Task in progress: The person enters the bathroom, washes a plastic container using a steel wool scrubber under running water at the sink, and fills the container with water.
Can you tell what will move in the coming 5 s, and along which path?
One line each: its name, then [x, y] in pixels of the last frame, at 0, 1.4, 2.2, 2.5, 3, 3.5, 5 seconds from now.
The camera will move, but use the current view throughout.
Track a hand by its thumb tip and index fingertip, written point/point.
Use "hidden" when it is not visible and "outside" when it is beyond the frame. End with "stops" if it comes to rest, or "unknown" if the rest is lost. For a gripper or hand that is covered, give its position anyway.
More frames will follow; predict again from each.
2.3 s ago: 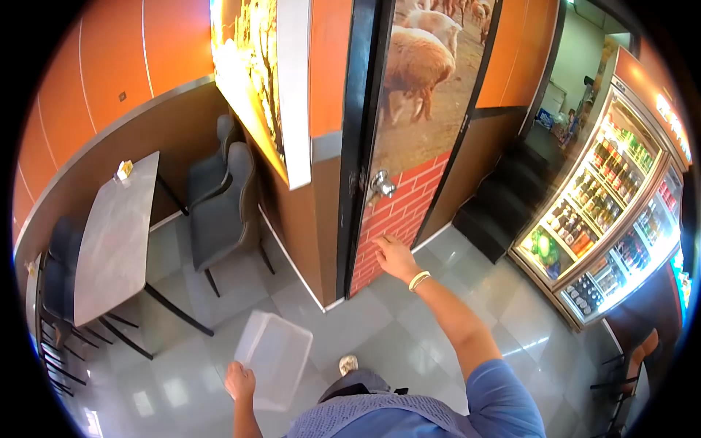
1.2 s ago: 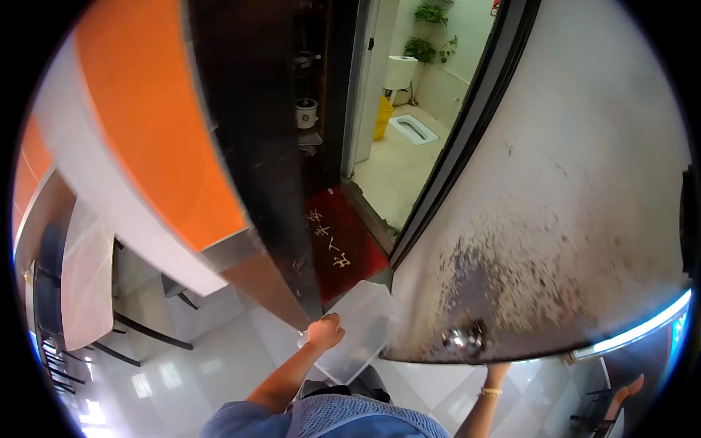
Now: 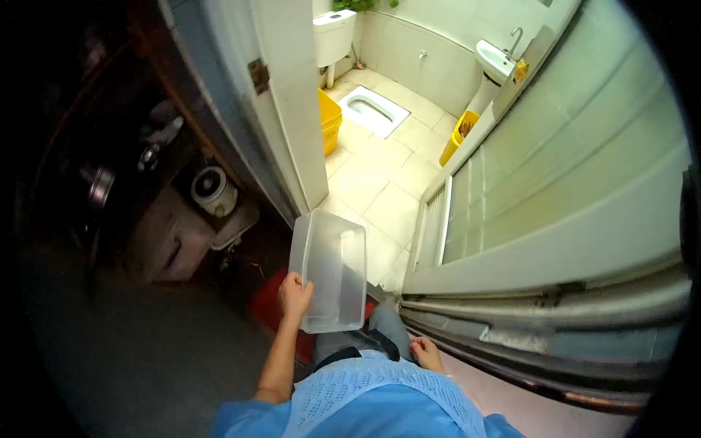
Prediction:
clear plastic container: [330, 272] [389, 32] outside outside [462, 32] [498, 58] [490, 59]
metal faucet handle: hidden hidden hidden hidden [503, 26] [509, 52] [511, 44]
left hand: [307, 283]/[300, 285] [343, 15]/[342, 18] outside outside [420, 11]/[420, 15] [512, 63]/[507, 67] [473, 35]/[465, 40]
right hand: [413, 344]/[412, 342] [412, 36]/[417, 45] outside outside/[343, 2] [458, 35]/[465, 41] [492, 54]/[497, 66] [524, 68]/[526, 64]

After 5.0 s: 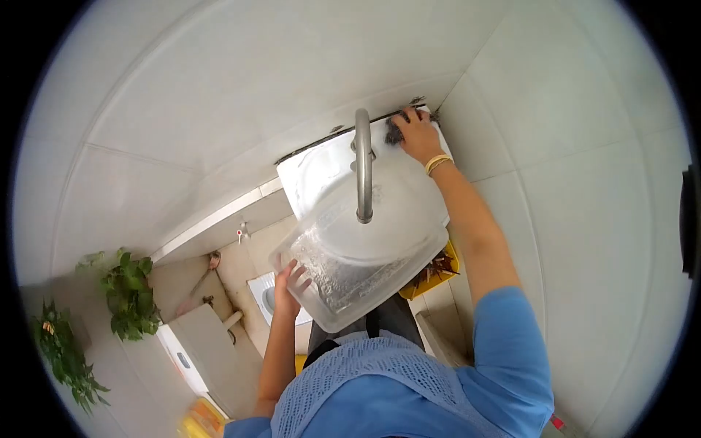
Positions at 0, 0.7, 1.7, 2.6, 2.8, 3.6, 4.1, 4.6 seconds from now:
clear plastic container: [359, 252] [354, 247] [357, 247] [352, 238] [358, 236] [349, 233] [348, 235] [341, 233]
steel wool scrubber: [398, 128] [377, 186] [356, 199] [352, 181] [318, 196] [292, 228] [288, 231] [319, 199]
left hand: [284, 269]/[278, 254] [290, 268]/[283, 252] [295, 265]/[286, 248] [293, 254]/[286, 235] [294, 251]/[289, 234] [274, 231]/[280, 220] [271, 232]/[282, 223] [273, 231]/[276, 225]
right hand: [407, 137]/[400, 115] [374, 203]/[375, 179] [347, 214]/[356, 190] [336, 193]/[336, 177] [313, 211]/[312, 196] [288, 216]/[289, 216] [283, 224]/[285, 217] [314, 210]/[307, 202]

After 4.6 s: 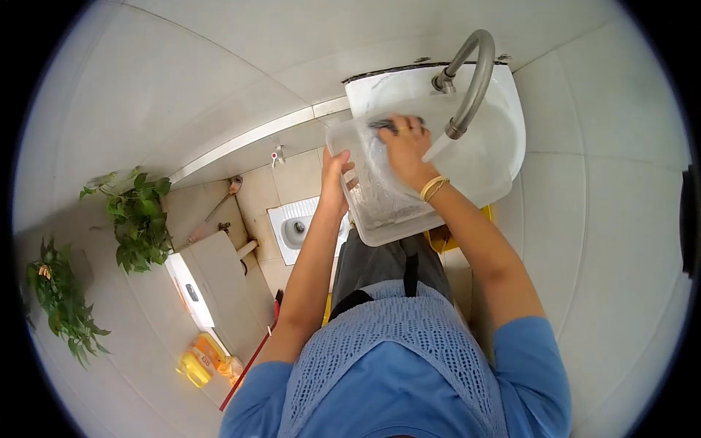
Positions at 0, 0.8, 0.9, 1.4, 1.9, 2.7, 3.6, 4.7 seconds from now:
clear plastic container: [418, 168] [423, 170] [423, 169] [424, 170] [425, 168] [431, 168] stops
steel wool scrubber: [394, 126] [416, 192] [392, 189] [374, 219] [461, 195] [383, 164] [500, 84] [467, 113]
left hand: [343, 151]/[340, 146] [349, 155]/[346, 144] [352, 155]/[344, 141] [349, 158]/[341, 144] [346, 159]/[341, 147] [352, 167]/[348, 146] [362, 181]/[350, 157] [361, 182]/[348, 160]
right hand: [390, 137]/[383, 126] [427, 207]/[423, 208] [404, 207]/[397, 206] [384, 235]/[385, 229] [462, 212]/[465, 211] [387, 184]/[376, 180] [486, 95]/[486, 89] [477, 98]/[473, 99]

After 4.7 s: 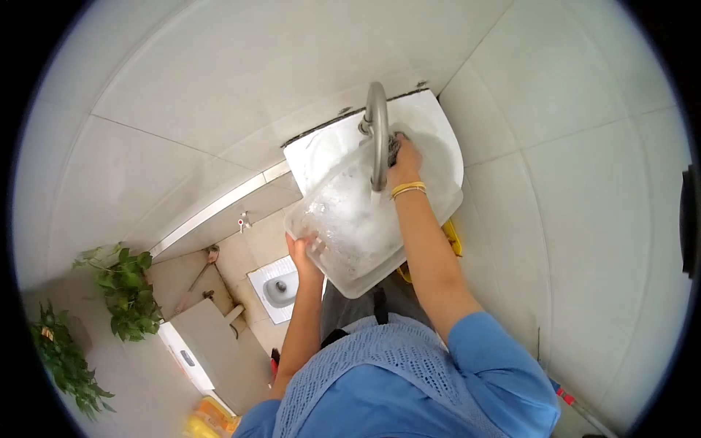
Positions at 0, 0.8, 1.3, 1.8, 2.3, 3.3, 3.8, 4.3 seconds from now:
steel wool scrubber: [394, 149] [394, 131] [392, 148] [417, 128] [415, 130] [436, 212] [417, 235] [398, 257]
right hand: [400, 132]/[398, 134] [400, 117]/[396, 119] [390, 147]/[401, 146] [416, 151]/[409, 141] [421, 151]/[415, 146] [437, 234]/[435, 218] [406, 264]/[407, 248] [390, 283]/[389, 269]

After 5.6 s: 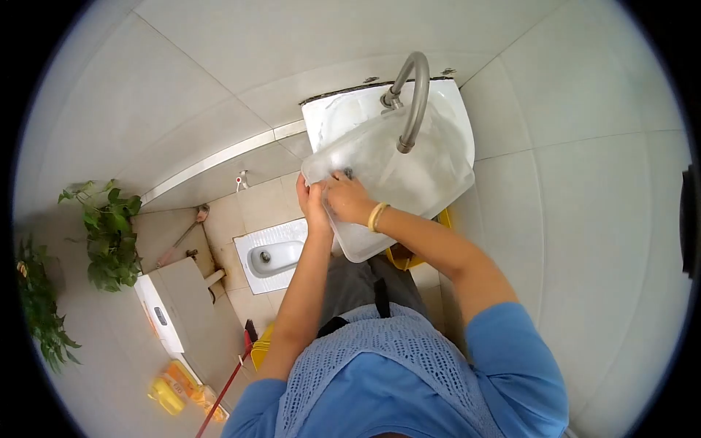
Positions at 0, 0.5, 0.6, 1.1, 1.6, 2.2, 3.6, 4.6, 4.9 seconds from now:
clear plastic container: [390, 178] [383, 180] [384, 177] [373, 195] [378, 195] [377, 202] [342, 211] [332, 212] [327, 216]
steel wool scrubber: [342, 176] [414, 159] [406, 154] [354, 121] [300, 204] [367, 230] [394, 215] [380, 218] [376, 219]
left hand: [322, 182]/[311, 168] [320, 186]/[308, 169] [320, 188]/[308, 171] [310, 205]/[298, 186] [266, 212]/[297, 190] [309, 224]/[301, 198] [299, 262]/[259, 239] [308, 259]/[243, 242] [323, 251]/[245, 233]
right hand: [338, 207]/[337, 203] [402, 173]/[401, 167] [392, 155]/[392, 147] [363, 138]/[354, 129] [312, 227]/[295, 212] [379, 249]/[365, 241] [399, 217]/[399, 197] [385, 219]/[383, 199] [383, 222]/[379, 201]

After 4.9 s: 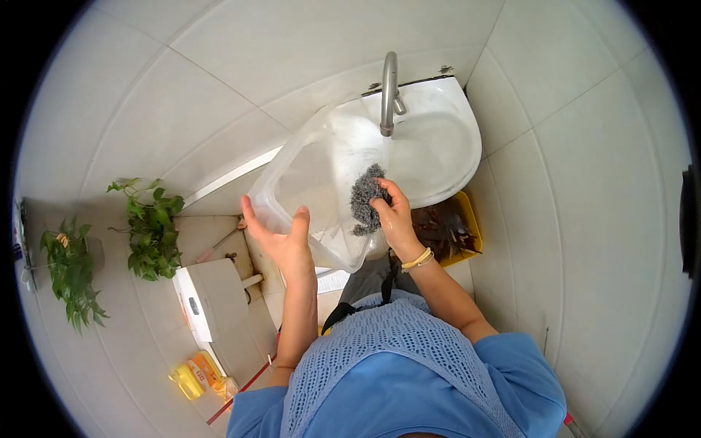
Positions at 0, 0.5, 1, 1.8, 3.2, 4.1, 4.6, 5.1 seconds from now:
clear plastic container: [315, 189] [313, 189] [327, 159] [321, 183] [400, 183] [399, 175] [399, 171] [395, 183]
steel wool scrubber: [368, 198] [361, 196] [363, 187] [356, 194] [396, 168] [370, 136] [353, 148] [403, 145]
left hand: [302, 209]/[247, 198] [326, 204]/[259, 182] [352, 213]/[281, 179] [306, 223]/[248, 199] [336, 192]/[330, 179] stops
right hand: [374, 201]/[370, 183] [368, 198]/[364, 180] [358, 183]/[355, 165] [358, 191]/[358, 174] [397, 185]/[393, 180] [371, 142]/[376, 127] [353, 154]/[352, 142] [392, 157]/[396, 147]

